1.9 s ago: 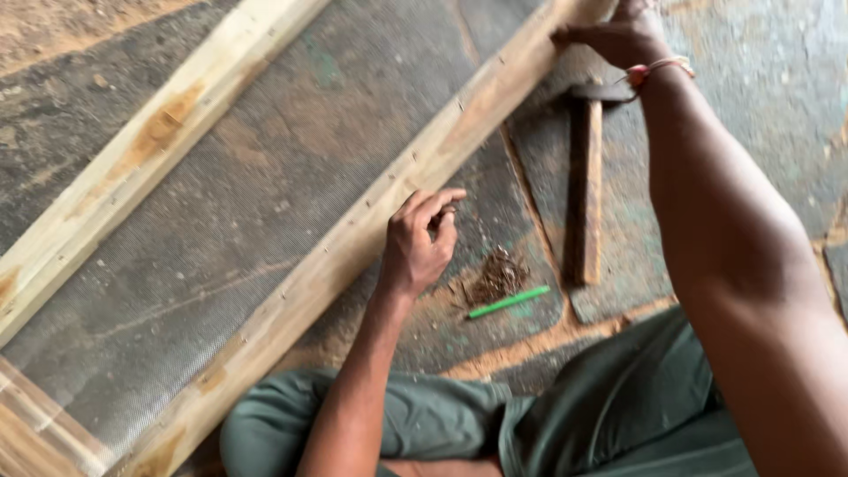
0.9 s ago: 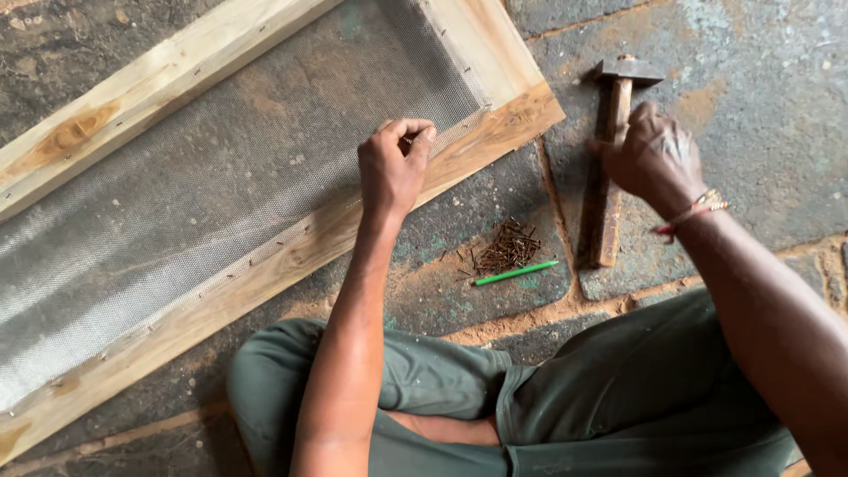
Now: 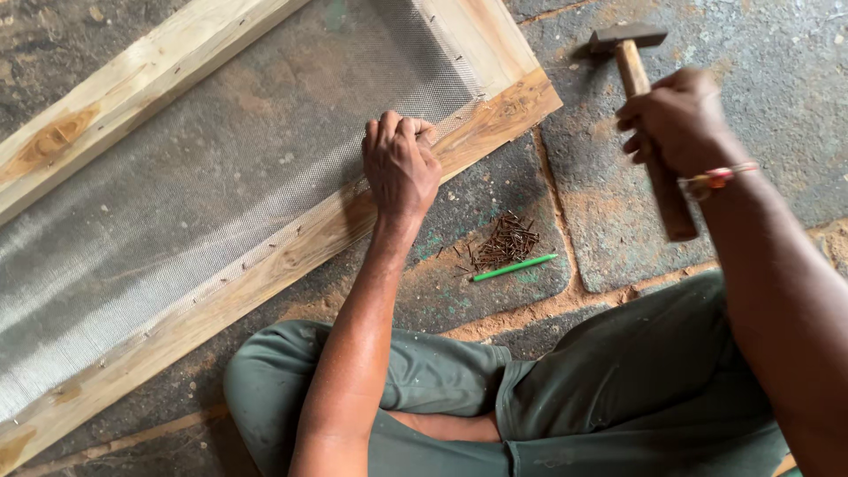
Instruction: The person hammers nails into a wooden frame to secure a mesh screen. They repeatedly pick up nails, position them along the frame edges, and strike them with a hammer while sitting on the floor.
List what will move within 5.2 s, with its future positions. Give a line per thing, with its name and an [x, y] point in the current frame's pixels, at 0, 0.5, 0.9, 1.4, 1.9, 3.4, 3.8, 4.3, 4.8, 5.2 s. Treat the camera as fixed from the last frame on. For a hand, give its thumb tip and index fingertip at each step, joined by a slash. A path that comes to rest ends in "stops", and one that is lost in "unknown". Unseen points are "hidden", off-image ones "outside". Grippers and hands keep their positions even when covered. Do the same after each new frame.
hammer with wooden handle: [647, 117] [514, 143] [509, 153] [505, 121] [492, 156] [492, 149] [487, 162] [487, 159] [497, 171] [598, 140]
left hand: [425, 135]/[424, 140] [426, 134]/[420, 140] [423, 136]/[419, 143] [393, 130]/[395, 119] [377, 142]/[375, 122] [375, 139]/[370, 121] [374, 142]/[368, 124] [374, 139]/[366, 124] [370, 139]/[358, 123] [435, 167]/[433, 169]
right hand: [625, 106]/[632, 104] [510, 170]/[511, 130] [505, 171]/[493, 137] [513, 148]/[504, 125] [488, 160]/[465, 129] [487, 148]/[443, 121] [483, 144]/[443, 119] [498, 175]/[480, 140] [497, 186]/[481, 158] [585, 120]/[597, 96]

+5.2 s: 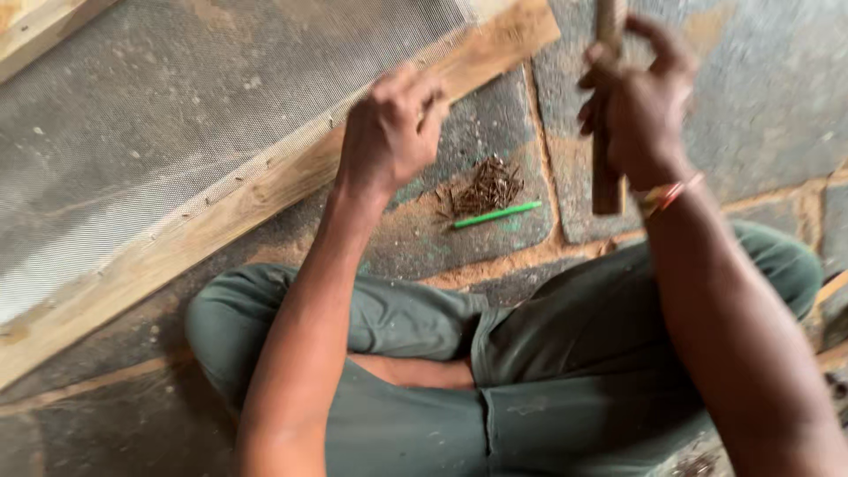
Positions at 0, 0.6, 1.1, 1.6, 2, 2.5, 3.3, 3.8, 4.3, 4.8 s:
hammer with wooden handle: [610, 80] [613, 114] [609, 80] [611, 71] [612, 69] [584, 33] [455, 104] [447, 106] [445, 86] [420, 55]
small nail: hidden hidden [385, 111] [366, 81] [369, 82] [369, 87] [364, 91] [359, 92] [353, 92] hidden
left hand: [433, 104]/[431, 107] [456, 185]/[460, 171] [382, 107]/[379, 118] [366, 79]/[359, 87] [366, 83]/[361, 93] [367, 89]/[360, 102] [360, 95]/[356, 95] [315, 103]/[296, 81] [325, 108]/[301, 81] [325, 106]/[303, 76]
right hand: [597, 58]/[612, 32] [630, 31]/[619, 51] [597, 54]/[624, 33] [597, 60]/[627, 37] [597, 62]/[630, 37] [564, 39]/outside [455, 124]/[441, 85] [446, 128]/[437, 92] [444, 134]/[422, 90] [422, 84]/[369, 47]

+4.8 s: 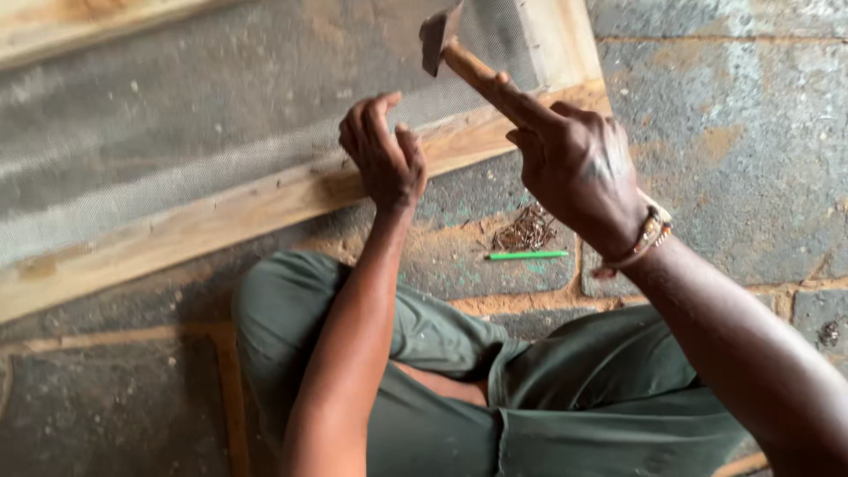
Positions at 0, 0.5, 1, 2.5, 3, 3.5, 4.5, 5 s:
wooden frame with mesh screen: [245, 99] [245, 99] [245, 99] [266, 99] [290, 88] [389, 30] [498, 28] [500, 30]
hammer with wooden handle: [523, 109] [518, 153] [525, 169] [668, 164] [659, 175] [651, 186] [681, 168] [681, 168]
left hand: [405, 133]/[394, 103] [403, 135]/[395, 104] [404, 135]/[397, 106] outside outside [118, 295]/[78, 276] [292, 63]/[259, 28] [295, 65]/[255, 32]
right hand: [516, 132]/[482, 93] [522, 178]/[502, 144] [524, 186]/[510, 147] [647, 173]/[667, 162] unknown

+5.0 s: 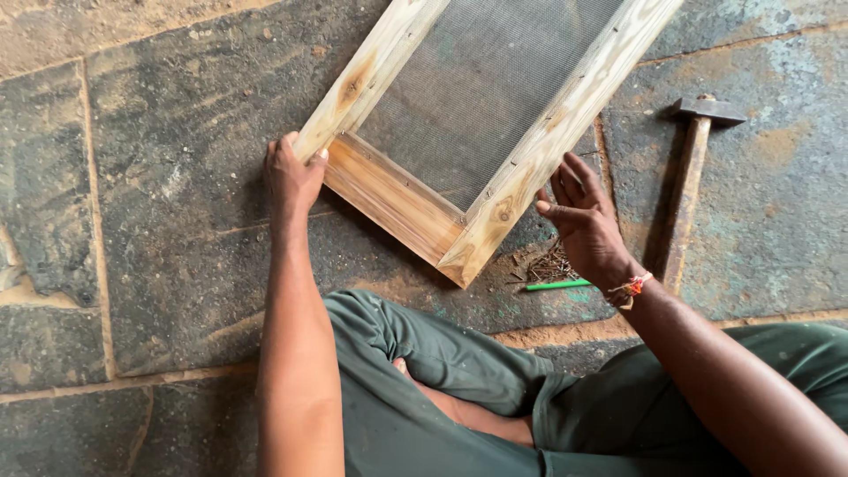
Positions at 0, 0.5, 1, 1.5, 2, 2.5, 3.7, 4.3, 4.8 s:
wooden frame with mesh screen: [484, 93] [422, 117] [381, 131] [382, 124] [425, 113] [418, 154] stops
left hand: [322, 153]/[292, 135] [277, 227]/[247, 218] [298, 286]/[247, 277] [322, 275]/[258, 239] [379, 244]/[308, 216] [449, 251]/[432, 235] [530, 270]/[528, 264] [533, 293]/[526, 290] [520, 290]/[518, 278]
right hand: [542, 210]/[564, 152] [513, 250]/[497, 213] [506, 253]/[497, 209] [508, 250]/[493, 188] [576, 211]/[572, 213] [594, 215]/[586, 218] [569, 264]/[571, 271] [554, 275]/[557, 266] [552, 279]/[553, 268]

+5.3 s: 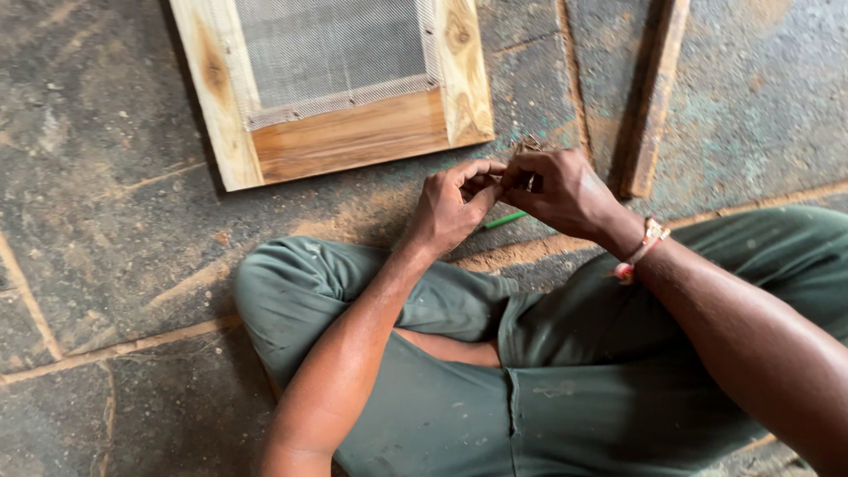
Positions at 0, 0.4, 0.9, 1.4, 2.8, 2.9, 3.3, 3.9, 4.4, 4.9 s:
small nail: [500, 183] [496, 181] [393, 83] [393, 86] [555, 137] [552, 144] [545, 141] outside hidden hidden
left hand: [497, 190]/[501, 171] [489, 182]/[493, 168] [392, 81]/[390, 80] [397, 82]/[394, 86] [535, 166]/[533, 154] [541, 157]/[536, 135] [537, 153]/[528, 121] [544, 142]/[543, 134] [545, 151]/[549, 147] [549, 172]/[548, 176]
right hand: [502, 196]/[509, 184] [508, 186]/[503, 174] [554, 121]/[562, 109] [553, 121]/[561, 110] [569, 130]/[567, 125] [570, 146]/[562, 139] [562, 139]/[558, 135] outside unknown

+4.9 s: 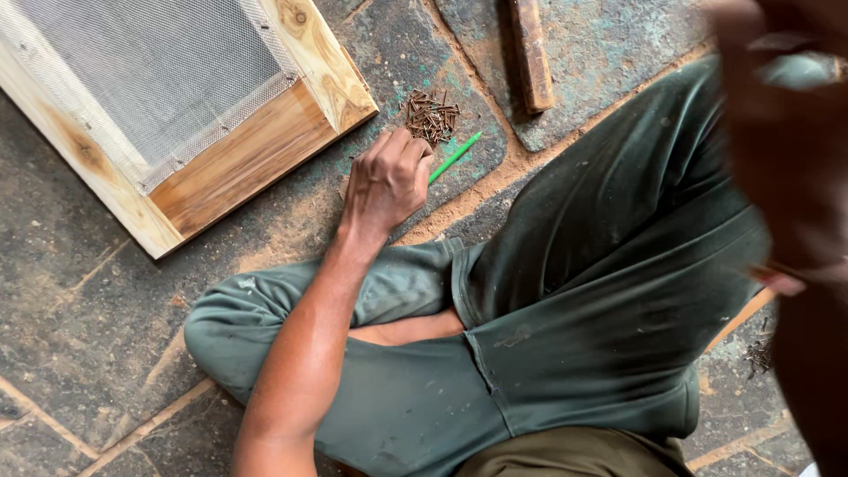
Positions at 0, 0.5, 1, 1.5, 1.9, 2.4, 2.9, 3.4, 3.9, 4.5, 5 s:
hammer with wooden handle: [531, 50] [531, 50] [531, 50] [531, 50] [531, 50] [531, 50] [531, 50] [531, 50] [539, 18] [535, 16] outside
small nail: hidden hidden hidden hidden hidden hidden [419, 132] [303, 105] [261, 109] stops
left hand: [418, 155]/[420, 159] [417, 151]/[414, 157] [408, 147]/[406, 155] [402, 146]/[399, 151] [403, 145]/[397, 149] [403, 143]/[396, 147] [416, 143]/[416, 140] [298, 104]/[313, 115] [258, 109]/[258, 123] stops
right hand: [686, 37]/[677, 41] [486, 150]/[488, 142] [456, 140]/[464, 149] [448, 146]/[464, 153] [448, 159]/[454, 153] [437, 166]/[452, 152] [427, 129]/[432, 139] [456, 78]/[465, 66] outside outside outside

